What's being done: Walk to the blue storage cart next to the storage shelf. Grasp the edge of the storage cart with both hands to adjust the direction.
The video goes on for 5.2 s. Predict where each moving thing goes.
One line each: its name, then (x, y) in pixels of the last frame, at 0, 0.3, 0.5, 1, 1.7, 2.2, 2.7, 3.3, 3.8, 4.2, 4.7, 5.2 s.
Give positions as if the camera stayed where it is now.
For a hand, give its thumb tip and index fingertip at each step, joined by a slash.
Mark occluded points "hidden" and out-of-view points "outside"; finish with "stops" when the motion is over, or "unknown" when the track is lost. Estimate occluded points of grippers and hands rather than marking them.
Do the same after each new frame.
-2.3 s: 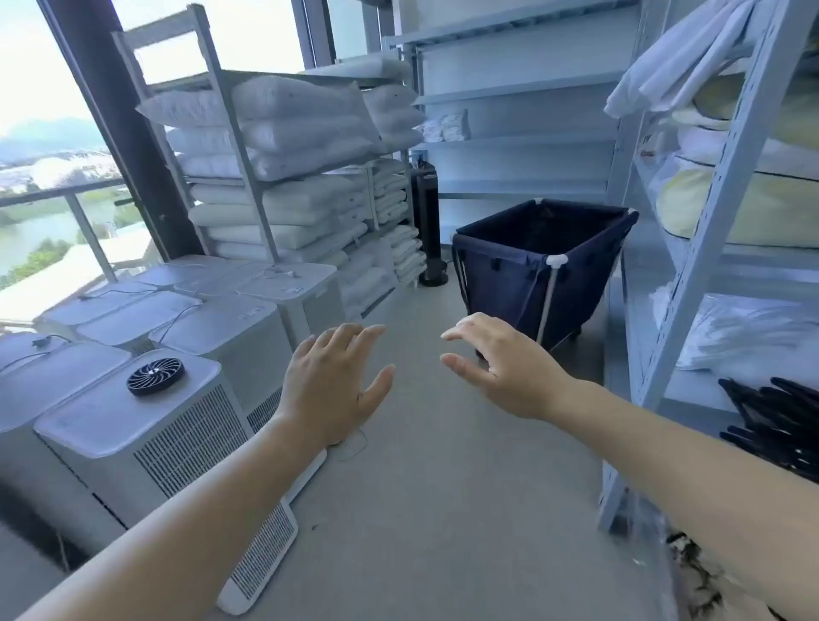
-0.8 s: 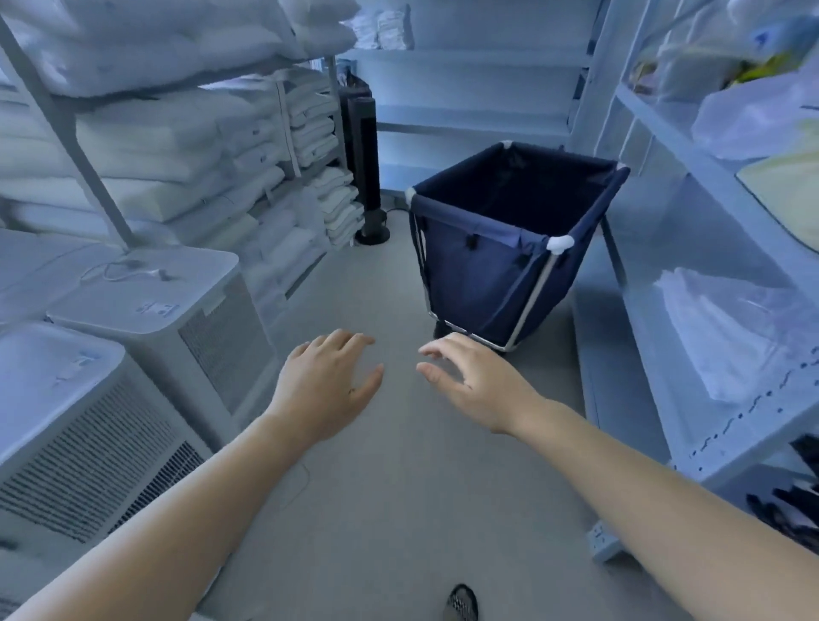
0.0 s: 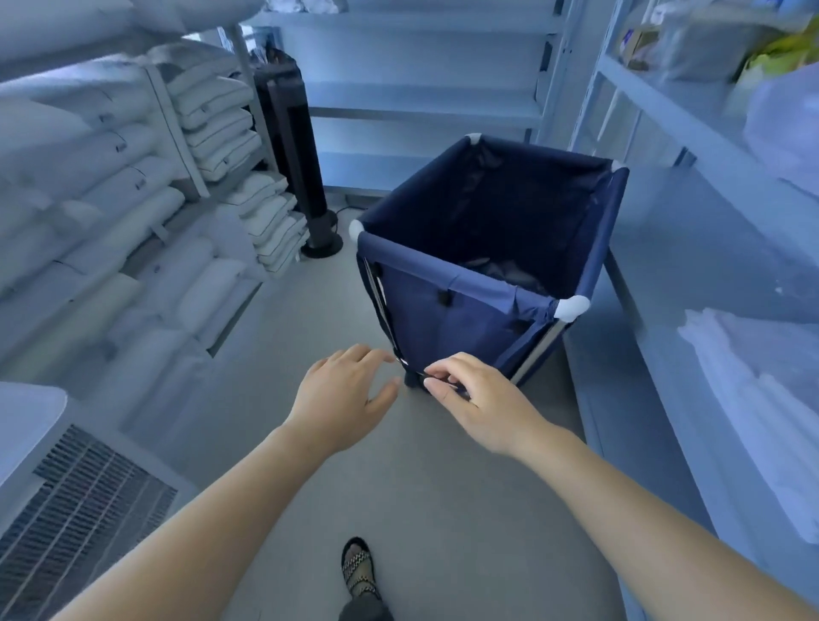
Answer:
navy blue fabric storage cart: (486, 253) (486, 253) (486, 253) (486, 253) (507, 261) (502, 263) (497, 280) (493, 291) (485, 300) (478, 320) stops
left hand: (396, 373)/(393, 354) (377, 292)/(381, 282) (377, 267)/(381, 259) (379, 241)/(383, 237) (363, 241)/(380, 235) (350, 239)/(372, 235) (333, 248)/(353, 245) (318, 259)/(336, 256) (319, 252)/(335, 253) (333, 232)/(347, 235) (335, 205)/(353, 203) (335, 185)/(352, 182)
right hand: (427, 378)/(424, 374) (404, 291)/(405, 293) (402, 276)/(407, 277) (394, 242)/(400, 239) (386, 246)/(397, 241) (377, 249)/(393, 249) (364, 261)/(380, 260) (350, 272)/(364, 272) (345, 269)/(360, 273) (336, 250)/(353, 255) (337, 220)/(354, 227) (360, 208)/(371, 214)

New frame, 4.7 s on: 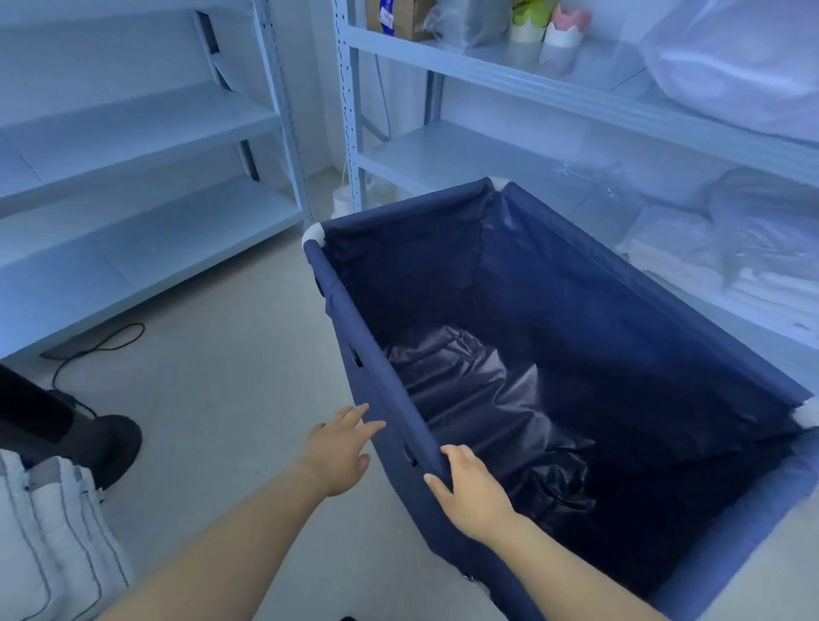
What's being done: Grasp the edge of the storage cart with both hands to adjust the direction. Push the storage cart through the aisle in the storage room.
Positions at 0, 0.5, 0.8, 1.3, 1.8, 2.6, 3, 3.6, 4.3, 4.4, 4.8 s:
navy blue fabric storage cart: (544, 391) (501, 367) (469, 329) (435, 262) (409, 238) (353, 235) (323, 216) (320, 196) (319, 185) (320, 182) (323, 179)
left hand: (369, 446)/(383, 412) (299, 410)/(315, 379) (303, 344)/(322, 322) (301, 260)/(322, 247) (308, 239)/(331, 238) (284, 255)/(308, 258) (259, 258)/(277, 266) (295, 223)/(306, 235) (288, 221)/(300, 235) (286, 220)/(297, 233) (305, 208)/(316, 217)
right hand: (428, 471)/(440, 447) (388, 407)/(404, 398) (357, 353)/(373, 344) (322, 271)/(335, 266) (309, 259)/(327, 265) (289, 265)/(317, 274) (253, 267)/(273, 287) (260, 251)/(267, 273) (256, 235)/(259, 260) stops

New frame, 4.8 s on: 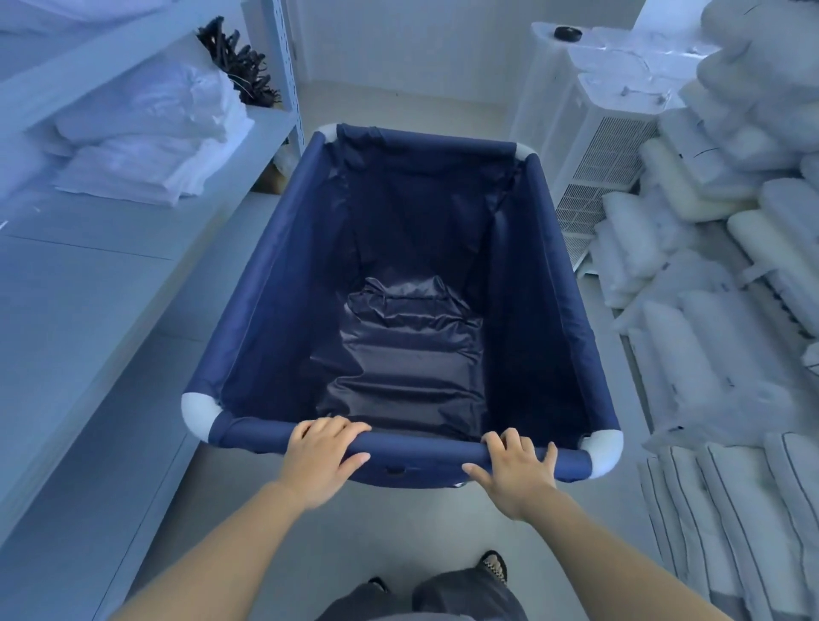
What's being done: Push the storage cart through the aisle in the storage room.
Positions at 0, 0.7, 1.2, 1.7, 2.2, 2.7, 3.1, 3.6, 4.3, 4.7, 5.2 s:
navy blue fabric storage cart: (412, 301) (413, 258) (422, 212) (431, 178) (423, 144) (417, 126) (419, 110) (427, 87) (435, 70) (434, 55) (435, 43)
left hand: (366, 449)/(367, 426) (364, 383)/(365, 369) (378, 314)/(377, 306) (397, 268)/(394, 264) (393, 219)/(392, 216) (379, 218)/(383, 202) (383, 181)/(385, 173) (390, 143)/(386, 141) (404, 122)/(400, 123) (406, 100)/(404, 102) (403, 83)/(401, 84)
right hand: (467, 458)/(484, 441) (455, 397)/(472, 385) (457, 326)/(471, 322) (468, 274)/(482, 273) (454, 230)/(469, 233) (446, 209)/(459, 213) (439, 187)/(451, 195) (434, 149)/(445, 158) (445, 128)/(454, 137) (444, 108)/(453, 116) (438, 92)/(445, 100)

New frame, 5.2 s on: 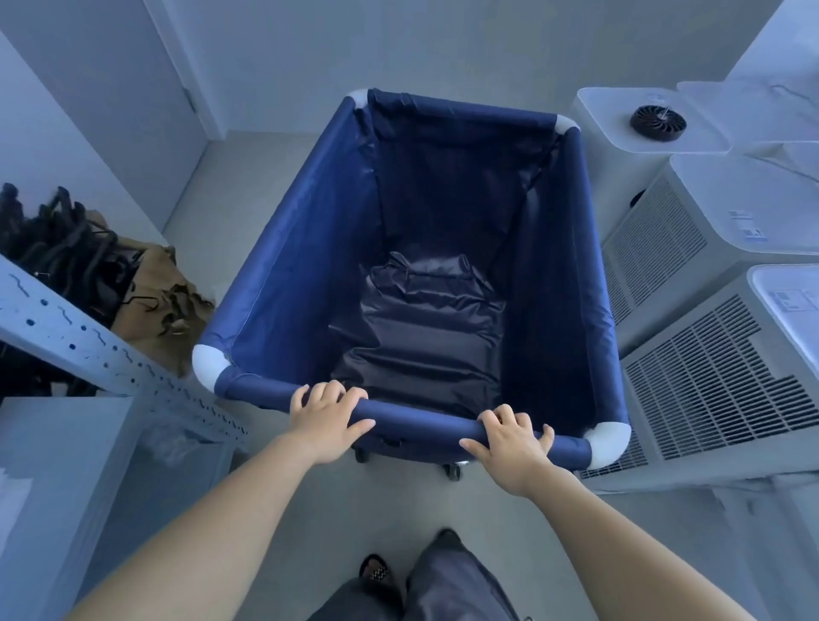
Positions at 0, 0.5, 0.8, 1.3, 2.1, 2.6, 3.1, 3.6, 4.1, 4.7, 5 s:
navy blue fabric storage cart: (435, 275) (447, 204) (455, 173) (451, 134) (439, 79) (449, 57) (455, 41) (448, 23) (449, 13) (477, 3) (486, 5)
left hand: (370, 412)/(364, 393) (398, 317)/(391, 308) (412, 276)/(404, 270) (404, 224)/(399, 220) (384, 142)/(383, 141) (394, 110)/(393, 111) (398, 91)/(397, 92) (391, 65)/(394, 67) (391, 50)/(394, 52) (423, 38)/(424, 40) (432, 40)/(433, 44)
right hand: (464, 435)/(479, 425) (476, 336)/(489, 333) (483, 291)/(495, 292) (468, 239)/(480, 242) (433, 157)/(447, 165) (437, 125)/(450, 134) (437, 105)/(449, 116) (423, 82)/(435, 93) (417, 67)/(428, 78) (448, 52)/(458, 62) (459, 54)/(469, 64)

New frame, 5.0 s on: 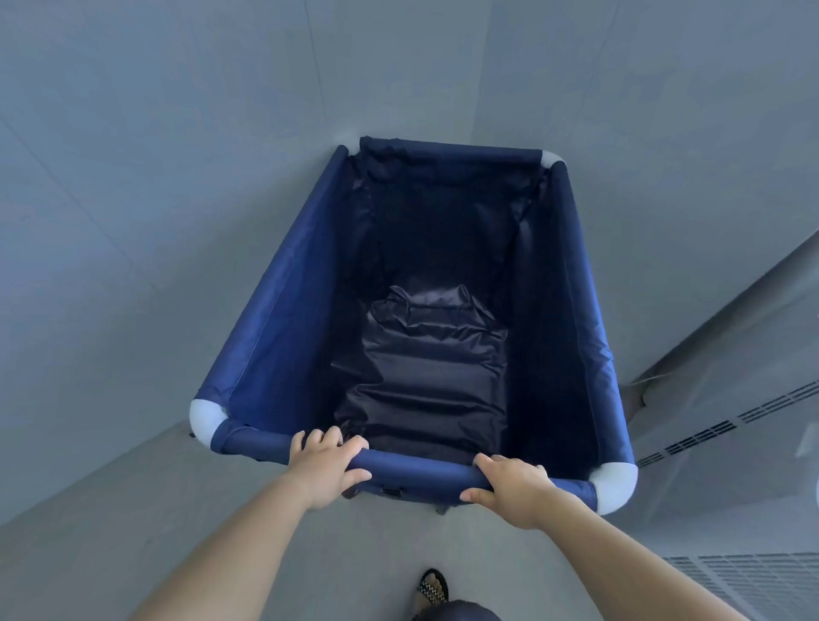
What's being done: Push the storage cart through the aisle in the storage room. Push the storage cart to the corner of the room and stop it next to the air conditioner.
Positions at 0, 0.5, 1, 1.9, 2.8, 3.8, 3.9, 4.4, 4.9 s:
navy blue fabric storage cart: (429, 320) (424, 327) (401, 359) (302, 534) outside outside outside outside outside
left hand: (365, 466)/(360, 451) (366, 469)/(361, 450) (322, 526)/(331, 470) outside outside outside outside outside outside
right hand: (461, 489)/(482, 477) (459, 490)/(477, 469) (440, 547)/(461, 505) outside outside outside outside outside outside

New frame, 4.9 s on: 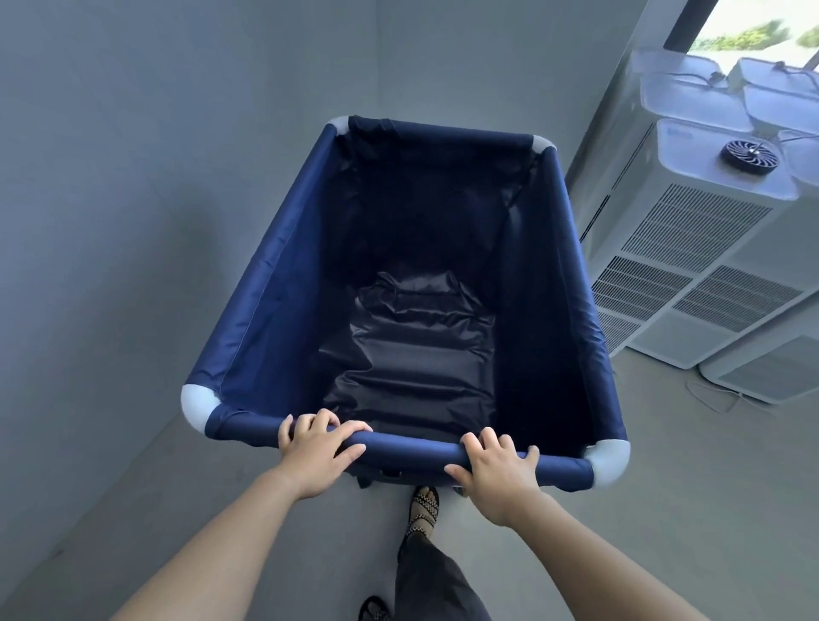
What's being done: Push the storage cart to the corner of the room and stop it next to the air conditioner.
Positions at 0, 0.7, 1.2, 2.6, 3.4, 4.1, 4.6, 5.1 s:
navy blue fabric storage cart: (420, 301) (432, 221) (449, 194) (418, 120) (415, 125) (373, 155) (337, 183) (297, 256)
left hand: (358, 436)/(368, 426) (364, 318)/(369, 312) (404, 286)/(412, 282) (361, 181)/(369, 182) (363, 193)/(368, 186) (308, 230)/(320, 220) (261, 256)/(275, 247) (208, 356)/(224, 349)
right hand: (449, 461)/(467, 445) (439, 339)/(449, 338) (480, 301)/(487, 299) (414, 201)/(425, 206) (417, 208)/(429, 210) (372, 250)/(389, 251) (340, 300)/(363, 280) (286, 397)/(324, 387)

